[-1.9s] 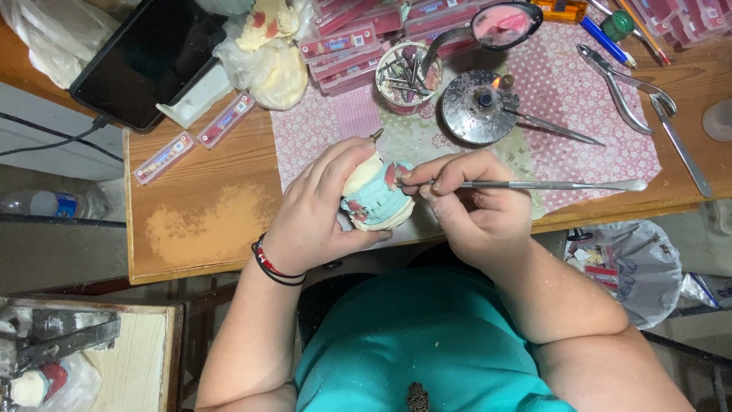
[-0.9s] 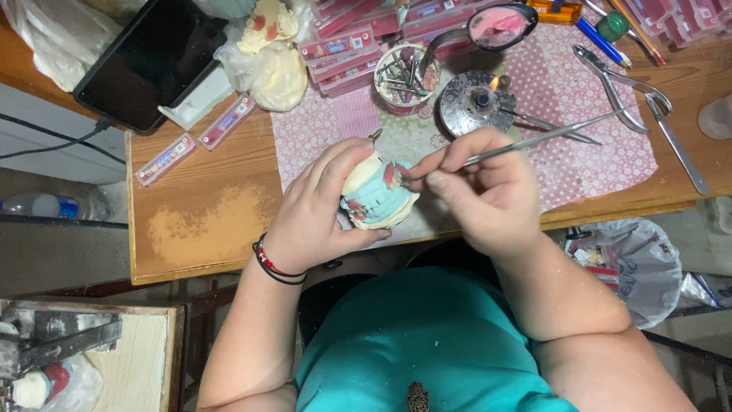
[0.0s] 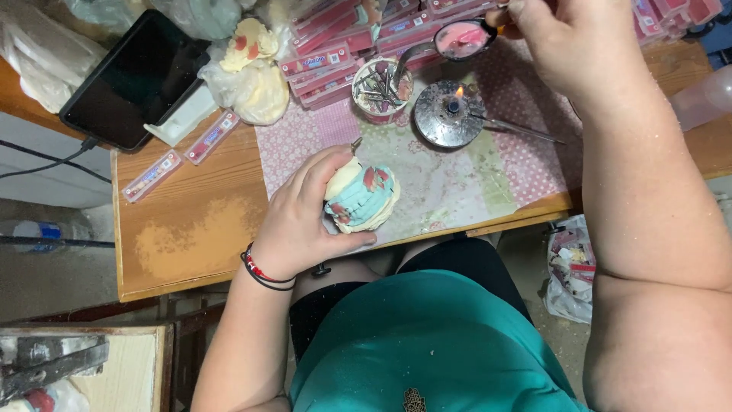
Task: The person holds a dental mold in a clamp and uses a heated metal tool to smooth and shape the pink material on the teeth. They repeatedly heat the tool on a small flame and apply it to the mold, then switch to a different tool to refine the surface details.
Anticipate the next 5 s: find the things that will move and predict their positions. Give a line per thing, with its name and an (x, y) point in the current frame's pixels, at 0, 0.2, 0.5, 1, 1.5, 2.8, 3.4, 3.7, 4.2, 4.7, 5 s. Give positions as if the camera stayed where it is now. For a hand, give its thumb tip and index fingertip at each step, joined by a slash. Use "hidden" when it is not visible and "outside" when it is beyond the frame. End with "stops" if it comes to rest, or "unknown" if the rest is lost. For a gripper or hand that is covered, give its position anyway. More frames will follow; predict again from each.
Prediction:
blue and cream dental mold in metal clamp: (363, 196) (355, 198) (354, 208) (346, 220) (345, 223) (347, 224) (348, 225) (348, 226) (348, 226) (343, 225) (341, 223)
long double-ended metal wax tool: (486, 159) (487, 162) (489, 166) (473, 202) (463, 217) (452, 181) (460, 179) (472, 175) (463, 238) (454, 240) (454, 240)
left hand: (374, 239)/(347, 157) (368, 232)/(339, 162) (366, 236)/(344, 176) (358, 238)/(337, 193) (357, 242)/(340, 195) (357, 245)/(341, 197) (358, 244)/(342, 200) (358, 245)/(342, 200) (358, 244)/(343, 199) (354, 242)/(337, 196) (356, 243)/(334, 193)
right hand: outside/(505, 3) (528, 33)/(549, 38) (427, 176)/(439, 171) (400, 208)/(410, 202) (387, 213)/(397, 212) (399, 203)/(413, 194) (402, 207)/(413, 197) (414, 205)/(431, 191) (394, 237)/(409, 235) (388, 238)/(405, 235) (386, 239)/(404, 234)

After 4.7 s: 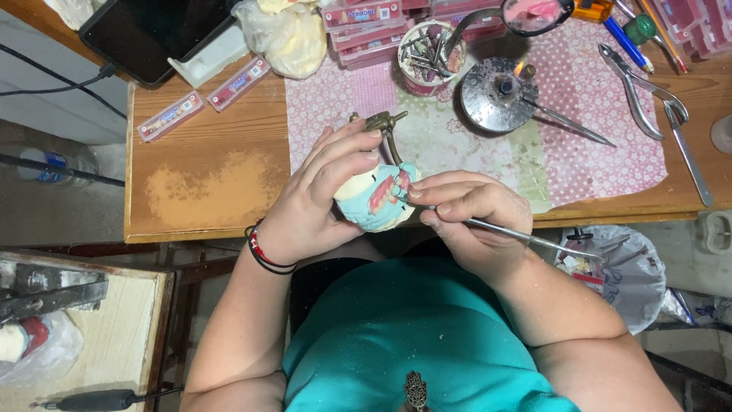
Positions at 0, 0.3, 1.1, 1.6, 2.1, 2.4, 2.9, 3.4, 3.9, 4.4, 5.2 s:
blue and cream dental mold in metal clamp: (375, 196) (373, 193) (372, 191) (372, 190) (372, 191) (372, 189) (376, 195) (378, 197) (379, 198) (378, 198) (411, 183)
long double-ended metal wax tool: (499, 229) (498, 228) (480, 242) (466, 239) (479, 238) (514, 198) (522, 191) (524, 182) (541, 169) (512, 176) outside
left hand: (383, 216)/(376, 162) (384, 217)/(373, 159) (384, 215)/(369, 154) (384, 215)/(368, 152) (382, 216)/(370, 155) (382, 215)/(369, 154) (385, 216)/(376, 163) (385, 217)/(377, 166) (385, 217)/(378, 169) (385, 218)/(378, 168) (405, 202)/(416, 149)
right hand: (424, 216)/(444, 215) (422, 216)/(444, 214) (412, 221)/(437, 222) (409, 222)/(434, 222) (412, 221)/(437, 223) (446, 196)/(468, 193) (432, 191)/(451, 188) (433, 190)/(452, 187) (441, 192)/(463, 184) (430, 201)/(447, 194) outside

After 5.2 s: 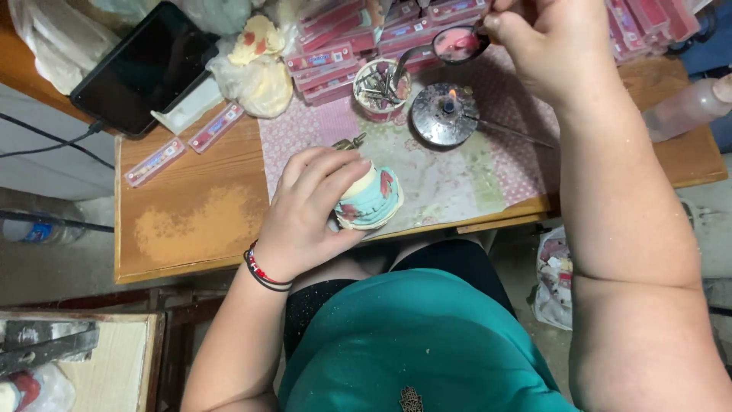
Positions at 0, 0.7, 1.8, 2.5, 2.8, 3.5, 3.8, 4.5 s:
blue and cream dental mold in metal clamp: (368, 197) (370, 181) (385, 170) stops
long double-ended metal wax tool: (503, 9) (592, 80) (492, 187) (492, 187) (493, 183) (500, 177) (498, 172) (513, 160)
left hand: (367, 214)/(366, 167) (379, 213)/(364, 144) (405, 215)/(371, 137) stops
right hand: (495, 21)/(501, 15) (509, 83)/(533, 81) (424, 170)/(442, 171) (420, 172)/(438, 176) (421, 170)/(438, 172) (426, 165)/(442, 168) (421, 160)/(435, 162) (428, 158)/(442, 158)

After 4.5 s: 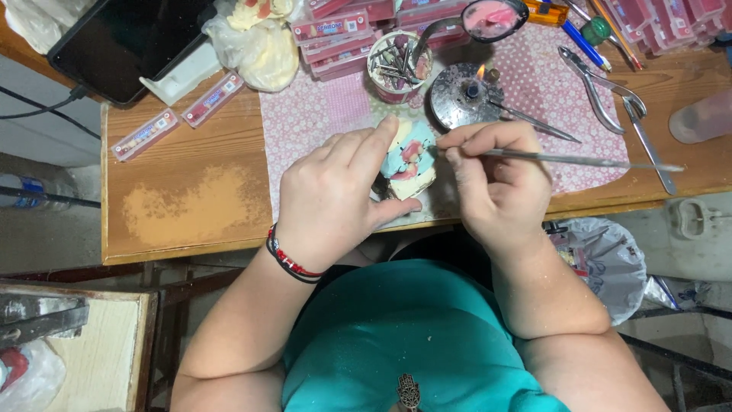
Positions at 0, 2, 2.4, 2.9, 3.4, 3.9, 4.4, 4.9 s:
long double-ended metal wax tool: (557, 159) hidden (527, 185) (508, 208) (515, 204) (504, 216) (516, 200) (521, 196)
right hand: (457, 150)/(474, 151) outside (448, 168)/(471, 169) (434, 174)/(456, 178) (436, 174)/(456, 178) (430, 179)/(446, 185) (439, 170)/(452, 175) (443, 166)/(456, 173)

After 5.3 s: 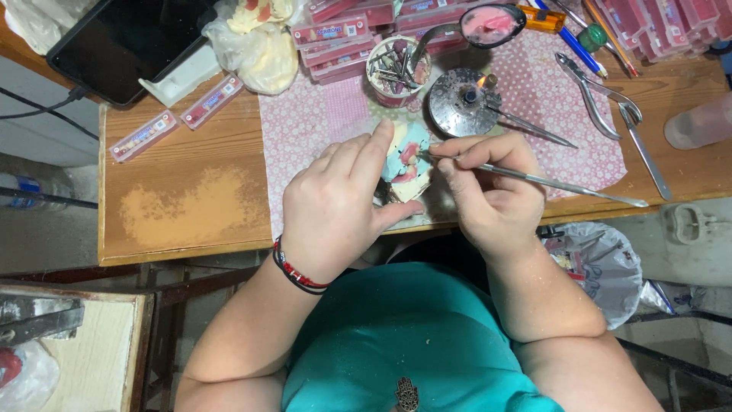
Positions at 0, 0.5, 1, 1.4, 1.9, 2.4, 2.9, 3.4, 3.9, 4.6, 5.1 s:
long double-ended metal wax tool: (534, 180) (537, 168) (535, 170) (517, 197) (518, 196) (523, 196) (512, 211) (522, 195) (523, 194) (532, 181) (545, 153)
right hand: (447, 160)/(466, 166) (444, 162)/(463, 164) (446, 169)/(471, 168) (437, 176)/(459, 178) (438, 177)/(464, 179) (438, 181)/(464, 182) (429, 187)/(453, 189) (443, 176)/(470, 180) (444, 180)/(468, 182) (450, 173)/(476, 175) (479, 153)/(499, 149)

